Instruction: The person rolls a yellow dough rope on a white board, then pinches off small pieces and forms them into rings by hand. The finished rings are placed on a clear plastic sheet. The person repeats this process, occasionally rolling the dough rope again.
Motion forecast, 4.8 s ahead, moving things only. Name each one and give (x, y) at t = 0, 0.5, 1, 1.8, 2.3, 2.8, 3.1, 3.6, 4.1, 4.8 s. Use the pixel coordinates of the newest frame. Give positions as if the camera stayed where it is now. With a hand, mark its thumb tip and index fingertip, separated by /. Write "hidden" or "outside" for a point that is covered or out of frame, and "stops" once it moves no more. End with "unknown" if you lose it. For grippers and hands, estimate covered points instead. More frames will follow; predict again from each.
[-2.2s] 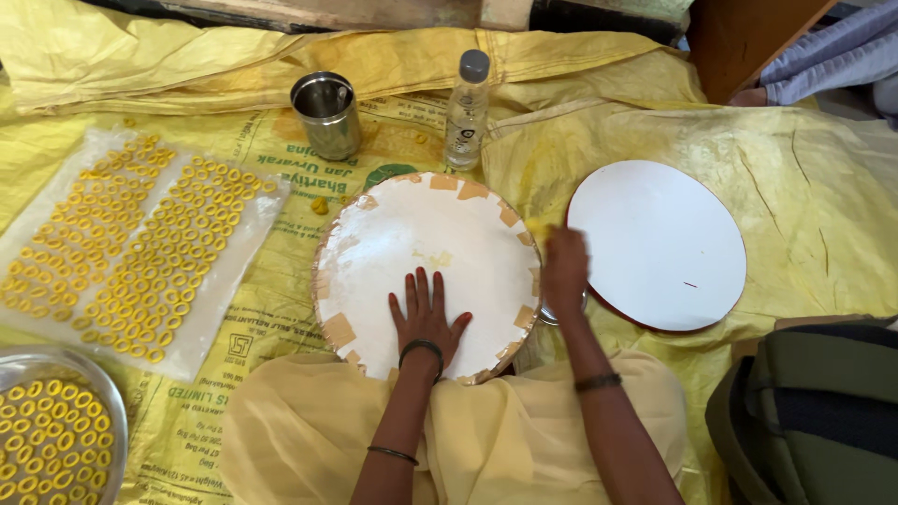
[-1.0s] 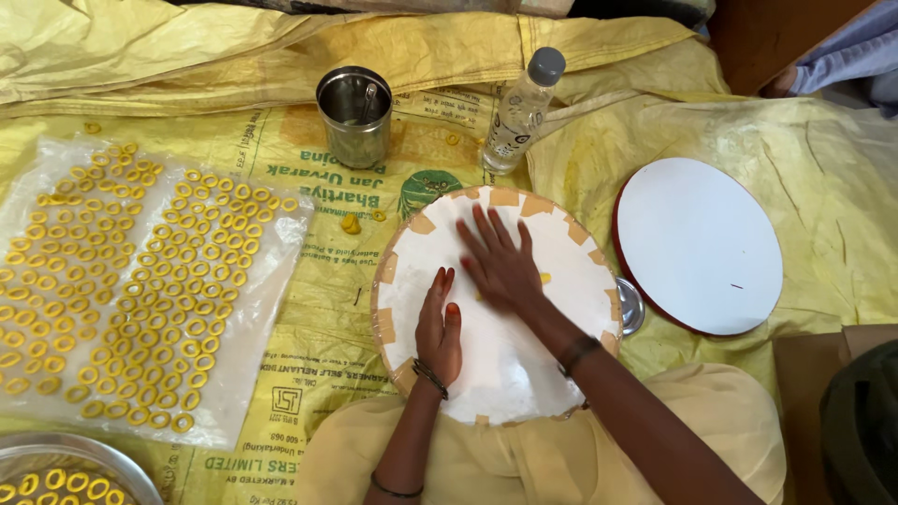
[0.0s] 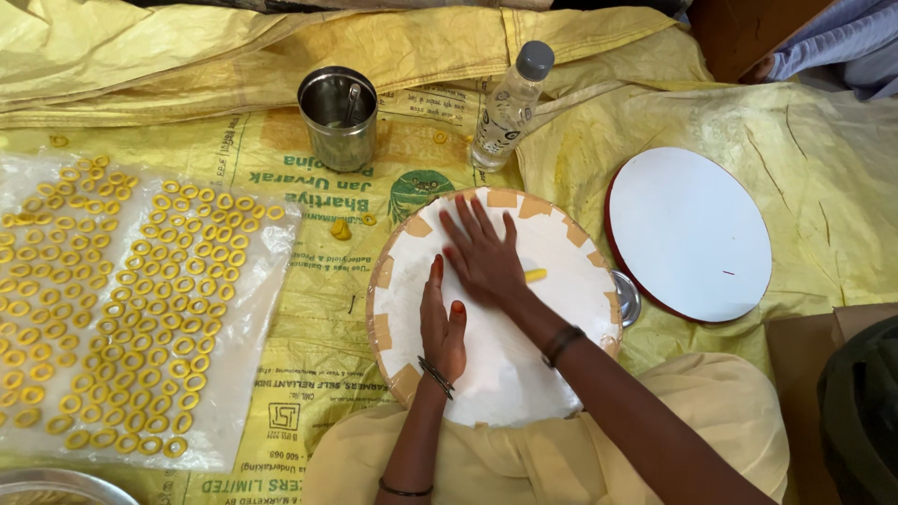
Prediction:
yellow dough rope: (511, 283) (526, 328) (542, 295) (519, 248) (546, 320) (524, 247) (551, 310) (528, 248) (554, 320) (542, 282)
round white board with taped edge: (494, 307) (492, 308) (507, 294) (515, 289) stops
left hand: (460, 305)/(435, 262) (406, 315)/(374, 315) (410, 279)/(406, 291) (508, 296)/(465, 254) (505, 290)/(466, 255) (507, 290)/(467, 252) (513, 291)/(473, 254) (502, 289)/(466, 253) stops
right hand: (448, 250)/(444, 211) (503, 328)/(502, 288) (528, 287)/(525, 253) (504, 195)/(519, 161) (543, 341)/(546, 295) (515, 200)/(527, 164) (545, 325)/(551, 279) (522, 193)/(553, 164) (530, 356)/(536, 307) (495, 287)/(492, 245)

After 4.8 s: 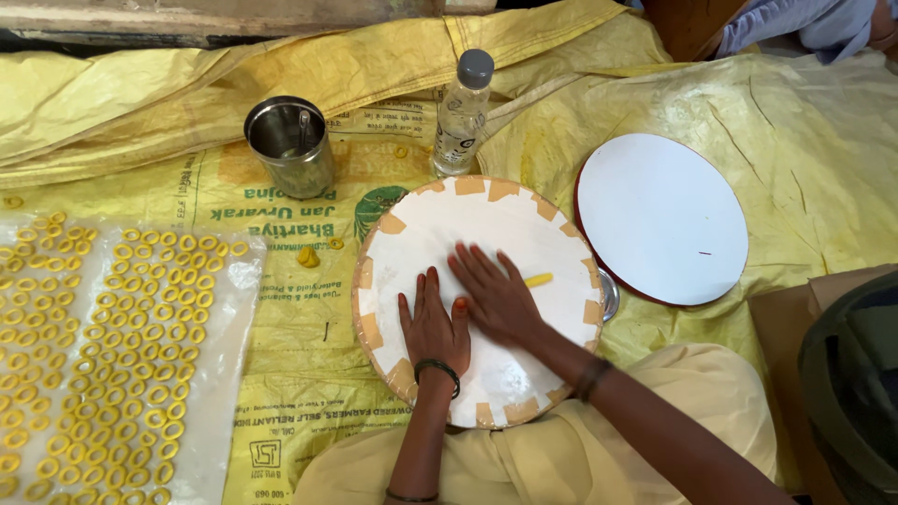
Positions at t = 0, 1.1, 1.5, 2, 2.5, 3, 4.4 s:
yellow dough rope: (507, 289) (509, 320) (488, 267) (500, 313) (477, 260) (501, 320) (486, 257)
left hand: (460, 297)/(429, 271) (412, 311)/(391, 273) (409, 308)/(390, 269) (408, 310)/(390, 271) (417, 303)/(395, 268) (416, 304)/(393, 268) (435, 301)/(399, 265)
right hand: (459, 299)/(453, 257) (460, 363)/(450, 320) (416, 244)/(413, 207) (446, 349)/(438, 305) (411, 233)/(405, 196) (461, 359)/(457, 310) (455, 216)/(454, 179)

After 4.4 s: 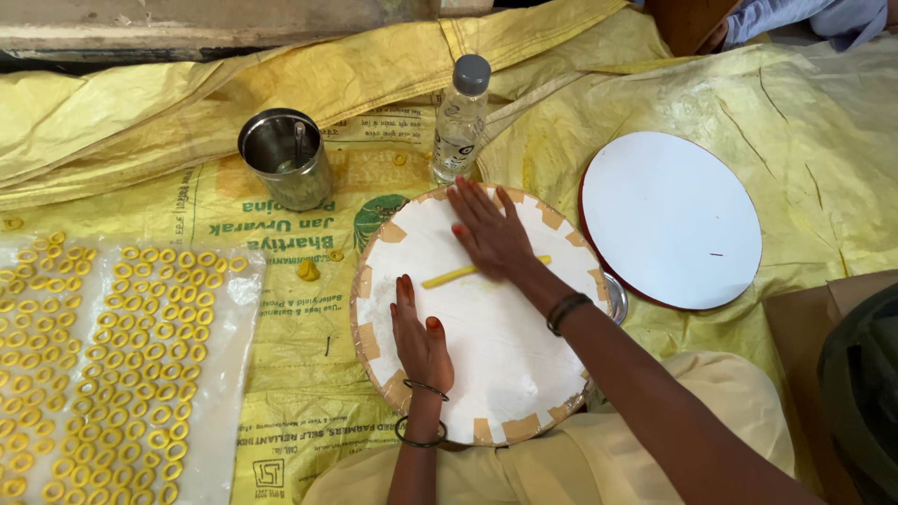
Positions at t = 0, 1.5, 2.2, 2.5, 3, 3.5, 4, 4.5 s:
yellow dough rope: (487, 268) (510, 341) (505, 306) (510, 325) (497, 286) (500, 293) (514, 302) (497, 271)
right hand: (454, 226)/(452, 188) (498, 375)/(483, 330) (495, 311)/(493, 266) (503, 342)/(488, 301) (497, 267)/(490, 226) (505, 273)/(495, 236) (512, 302)/(501, 257) (493, 228)/(491, 191)

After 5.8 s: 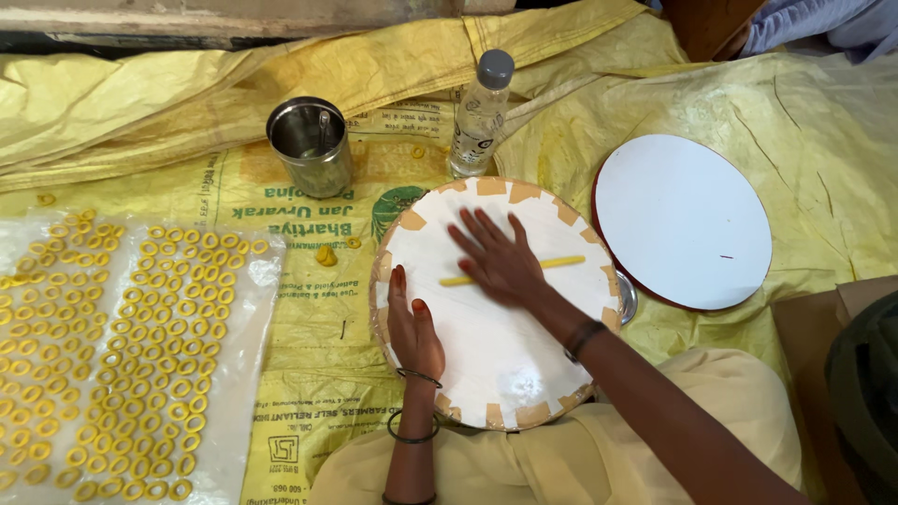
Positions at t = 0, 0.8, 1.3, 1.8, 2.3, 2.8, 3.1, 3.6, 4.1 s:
yellow dough rope: (512, 269) (506, 261) (528, 326) (501, 260) (524, 326) (503, 268) (513, 300) (503, 282) (511, 306)
right hand: (461, 260)/(453, 222) (410, 237)/(416, 196) (457, 374)/(448, 329) (404, 238)/(404, 199) (452, 376)/(444, 332) (428, 233)/(425, 196) (473, 299)/(471, 257) (458, 263)/(451, 225) (473, 316)/(466, 273)

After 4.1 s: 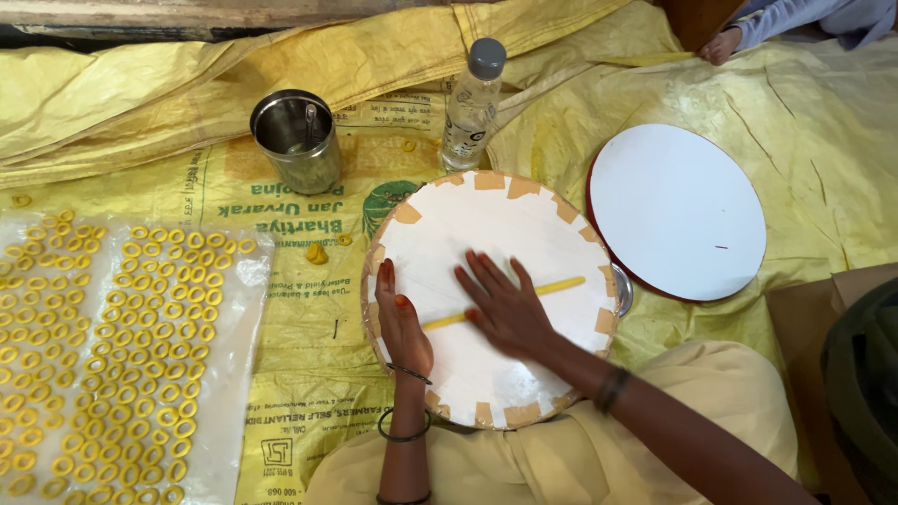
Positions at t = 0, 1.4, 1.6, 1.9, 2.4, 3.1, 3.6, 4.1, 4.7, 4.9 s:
yellow dough rope: (505, 302) (501, 299) (498, 301) (490, 291) (485, 278) (482, 266) (501, 304) (493, 264) (510, 315) (501, 284)
left hand: (398, 298)/(383, 263) (446, 315)/(446, 306) (443, 317)/(442, 309) (460, 327)/(418, 273) (467, 334)/(403, 260) (467, 357)/(411, 259) stops
right hand: (467, 312)/(458, 268) (508, 288)/(499, 252) (505, 289)/(498, 252) (486, 272)/(481, 234) (474, 255)/(467, 217) (467, 225)/(466, 191) (523, 281)/(518, 243) (499, 210)/(505, 174) (540, 294)/(536, 254) (517, 244)/(521, 206)

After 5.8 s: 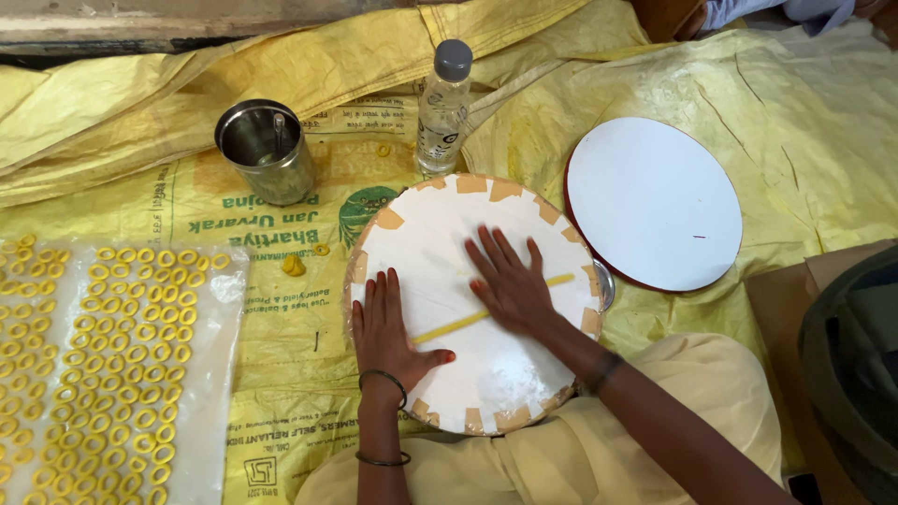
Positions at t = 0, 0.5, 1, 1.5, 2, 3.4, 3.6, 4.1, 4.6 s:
yellow dough rope: (490, 311) (490, 306) (483, 282) (489, 309) (473, 261) (490, 303) (492, 303) (472, 271) (489, 303)
left hand: (452, 358)/(387, 271) (453, 357)/(388, 269) (455, 353)/(387, 270) (357, 305)/(350, 302) (357, 302)/(365, 301) (358, 300)/(364, 275) (358, 301)/(364, 276) (350, 301)/(358, 271) (345, 306)/(357, 274)
right hand: (472, 285)/(468, 244) (463, 284)/(454, 241) (452, 230)/(454, 192) (454, 332)/(448, 288) (411, 230)/(409, 192) (419, 323)/(411, 282) (417, 318)/(413, 276) (375, 276)/(369, 233) (392, 331)/(380, 291)

